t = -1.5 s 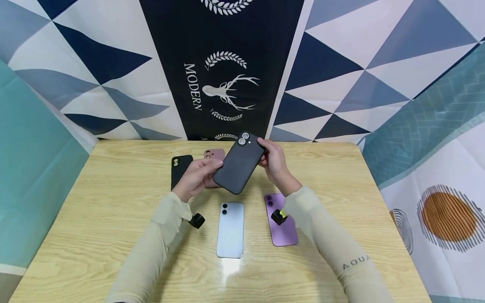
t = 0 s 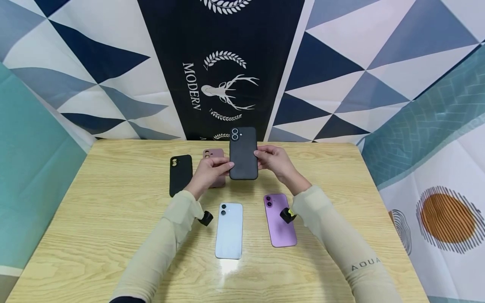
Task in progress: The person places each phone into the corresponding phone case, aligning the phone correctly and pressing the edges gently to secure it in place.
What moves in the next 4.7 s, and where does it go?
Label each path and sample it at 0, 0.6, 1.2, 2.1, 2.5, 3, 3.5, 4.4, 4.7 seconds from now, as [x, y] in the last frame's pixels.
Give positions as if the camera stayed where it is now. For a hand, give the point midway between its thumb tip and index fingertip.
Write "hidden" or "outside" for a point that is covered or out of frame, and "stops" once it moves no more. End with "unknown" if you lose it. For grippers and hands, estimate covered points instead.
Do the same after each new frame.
phone in black case: [243, 153] [246, 155] [246, 158] [246, 161] [245, 164] stops
left hand: [240, 163] [244, 163] [245, 166] [245, 170] [245, 171] stops
right hand: [262, 152] [265, 154] [265, 157] [263, 161] [262, 166] stops

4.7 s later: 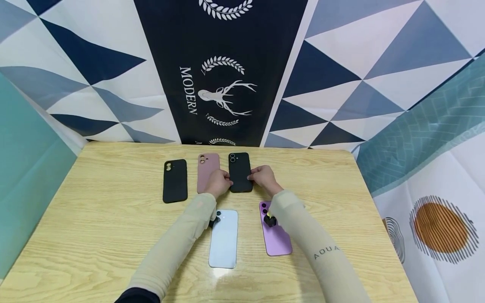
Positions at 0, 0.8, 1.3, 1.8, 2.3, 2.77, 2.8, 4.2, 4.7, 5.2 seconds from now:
left hand: [239, 180] [238, 175] [220, 170] [196, 169] [177, 173] [177, 174] [177, 174] [180, 182] [177, 177] [174, 177]
right hand: [257, 175] [262, 176] [272, 184] [284, 193] [285, 204] [285, 209] [284, 209] [280, 216] [285, 212] [285, 210]

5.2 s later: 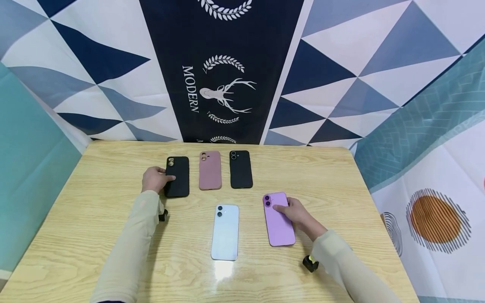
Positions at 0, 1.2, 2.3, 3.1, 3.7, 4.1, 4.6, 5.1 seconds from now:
black phone case: [177, 177] [180, 171] [195, 169] [204, 169] [211, 170] [215, 171] [219, 172] [220, 171]
purple phone: [279, 219] [275, 207] [269, 199] [261, 196] [258, 193] [253, 191] [249, 189] [246, 186]
left hand: [177, 174] [177, 169] [193, 166] [202, 166] [209, 167] [213, 168] [216, 168] [219, 168]
right hand: [284, 205] [282, 192] [275, 185] [269, 180] [266, 178] [261, 176] [258, 173] [253, 171]

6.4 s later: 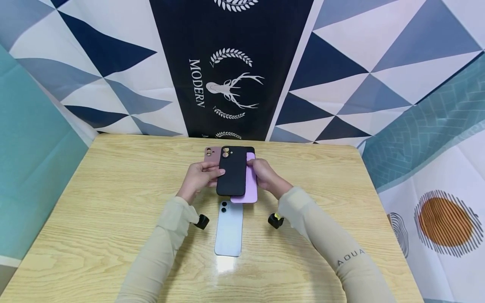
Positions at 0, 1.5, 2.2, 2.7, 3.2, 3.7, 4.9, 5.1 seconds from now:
black phone case: [232, 171] [241, 175] [243, 177] [244, 177] [244, 178] [245, 182] [241, 175] [235, 167]
purple phone: [249, 180] [243, 179] [243, 177] [244, 177] [244, 178] [245, 182] [241, 175] [235, 167]
left hand: [230, 167] [239, 172] [243, 175] [244, 177] [244, 178] [243, 175] [239, 171] [233, 166]
right hand: [254, 163] [256, 152] [256, 156] [254, 156] [254, 158] [251, 162] [249, 161] [249, 166]

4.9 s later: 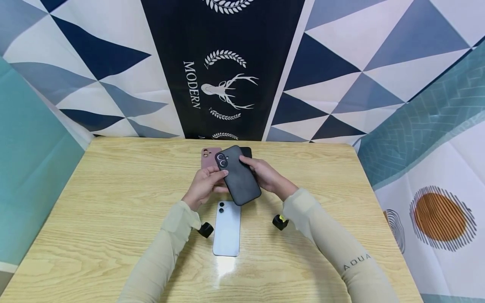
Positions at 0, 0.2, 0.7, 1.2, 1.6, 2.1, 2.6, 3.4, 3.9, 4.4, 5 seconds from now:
black phone case: [238, 175] [232, 167] [224, 159] [225, 157] [227, 158] [226, 157] [231, 156] [234, 158] [233, 159] [232, 156] [228, 159]
purple phone: [238, 175] [232, 167] [224, 159] [225, 157] [227, 158] [226, 157] [231, 156] [234, 158] [233, 159] [232, 156] [228, 159]
left hand: [235, 172] [230, 166] [223, 161] [225, 160] [226, 162] [227, 162] [226, 162] [217, 165] [218, 167] [233, 170] [229, 166]
right hand: [246, 161] [246, 166] [245, 180] [250, 178] [252, 178] [250, 171] [254, 165] [258, 166] [252, 167] [250, 163] [247, 170]

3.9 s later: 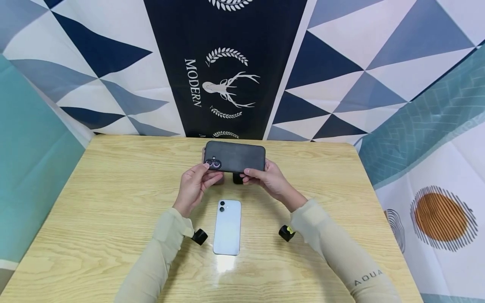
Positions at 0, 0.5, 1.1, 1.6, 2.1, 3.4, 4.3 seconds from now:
black phone case: [234, 157] [233, 155] [229, 157] [226, 160] [226, 167] [235, 172] [234, 151]
purple phone: [234, 157] [233, 155] [229, 157] [226, 160] [226, 167] [235, 172] [234, 153]
left hand: [219, 166] [233, 169] [229, 165] [224, 163] [222, 161] [231, 165] [231, 155]
right hand: [253, 165] [251, 162] [248, 169] [254, 168] [255, 163] [261, 154] [267, 149]

